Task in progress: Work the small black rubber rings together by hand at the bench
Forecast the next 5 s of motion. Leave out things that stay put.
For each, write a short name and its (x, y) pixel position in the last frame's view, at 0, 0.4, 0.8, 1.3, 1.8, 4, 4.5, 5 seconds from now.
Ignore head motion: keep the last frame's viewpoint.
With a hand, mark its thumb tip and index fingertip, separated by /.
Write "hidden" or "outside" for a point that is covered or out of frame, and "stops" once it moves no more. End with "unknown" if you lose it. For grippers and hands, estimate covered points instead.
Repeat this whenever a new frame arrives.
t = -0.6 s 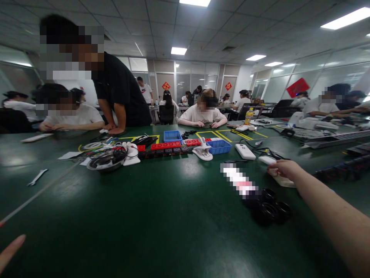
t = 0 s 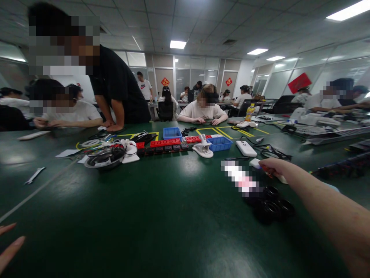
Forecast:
white earbud case with orange strap: (271, 155) (272, 153) (278, 152) (282, 155) (277, 158) stops

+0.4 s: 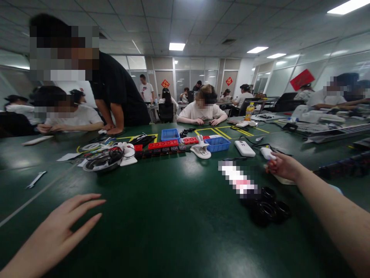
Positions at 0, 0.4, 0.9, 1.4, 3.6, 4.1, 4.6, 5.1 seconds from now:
white earbud case with orange strap: (267, 154) (272, 152) (276, 156) (271, 158) (269, 161) (268, 160) (269, 160) (272, 160)
left hand: (108, 208)/(119, 197) (241, 161)/(240, 158) (269, 162)/(266, 161) (268, 165)/(265, 164) stops
right hand: (270, 155)/(271, 162) (266, 155)/(266, 154) (274, 155)/(271, 154) (267, 150)/(267, 156) (277, 143)/(273, 140) unknown

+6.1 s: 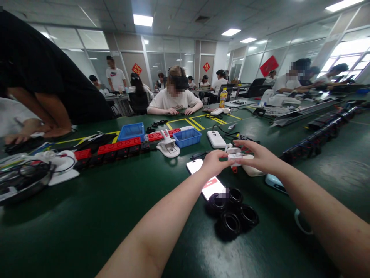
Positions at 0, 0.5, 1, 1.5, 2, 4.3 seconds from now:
white earbud case with orange strap: (234, 158) (236, 158) (249, 157) (243, 158) (240, 141) (218, 150)
left hand: (235, 161)/(232, 159) (235, 162)/(232, 159) (222, 142)/(222, 144) (224, 145)/(225, 148) (237, 148)/(242, 155) (160, 277)/(160, 275)
right hand: (235, 158)/(232, 143) (236, 160)/(232, 152) (251, 155)/(252, 153) (259, 157)/(256, 153) (248, 140)/(241, 141) (204, 163)/(193, 160)

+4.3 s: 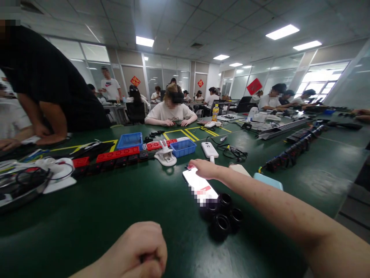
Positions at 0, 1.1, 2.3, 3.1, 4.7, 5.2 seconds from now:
white earbud case with orange strap: (212, 159) (212, 159) (212, 159) (212, 161) (225, 155) (216, 151)
left hand: (165, 263)/(163, 267) (171, 237)/(167, 248) (171, 238)/(166, 248) (170, 237)/(167, 248) (229, 157)/(226, 155) (217, 148)/(216, 149)
right hand: (199, 172)/(189, 169) (210, 175)/(202, 176) (217, 190)/(210, 194) (215, 164)/(217, 167) (233, 158)/(231, 164) unknown

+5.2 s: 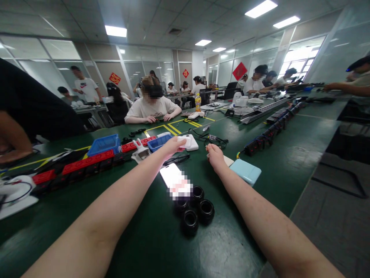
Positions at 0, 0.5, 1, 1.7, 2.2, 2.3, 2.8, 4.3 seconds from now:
white earbud case with orange strap: (188, 144) (195, 150) (194, 152) (190, 155) (207, 152) (208, 153) (204, 154) hidden

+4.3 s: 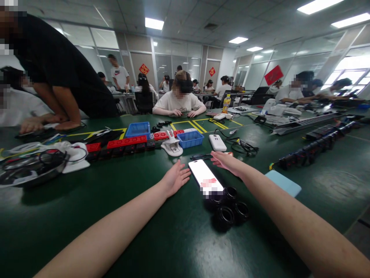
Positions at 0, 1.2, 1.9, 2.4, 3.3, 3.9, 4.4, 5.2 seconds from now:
white earbud case with orange strap: hidden (216, 156) (208, 160) (209, 158) (249, 178) (242, 182) (231, 188) (231, 188)
right hand: (211, 152)/(208, 156) (206, 159)/(204, 164) (209, 162)/(213, 157) (210, 160)/(214, 154) (250, 174)/(246, 169) (242, 183)/(242, 175) (247, 191)/(241, 186) outside

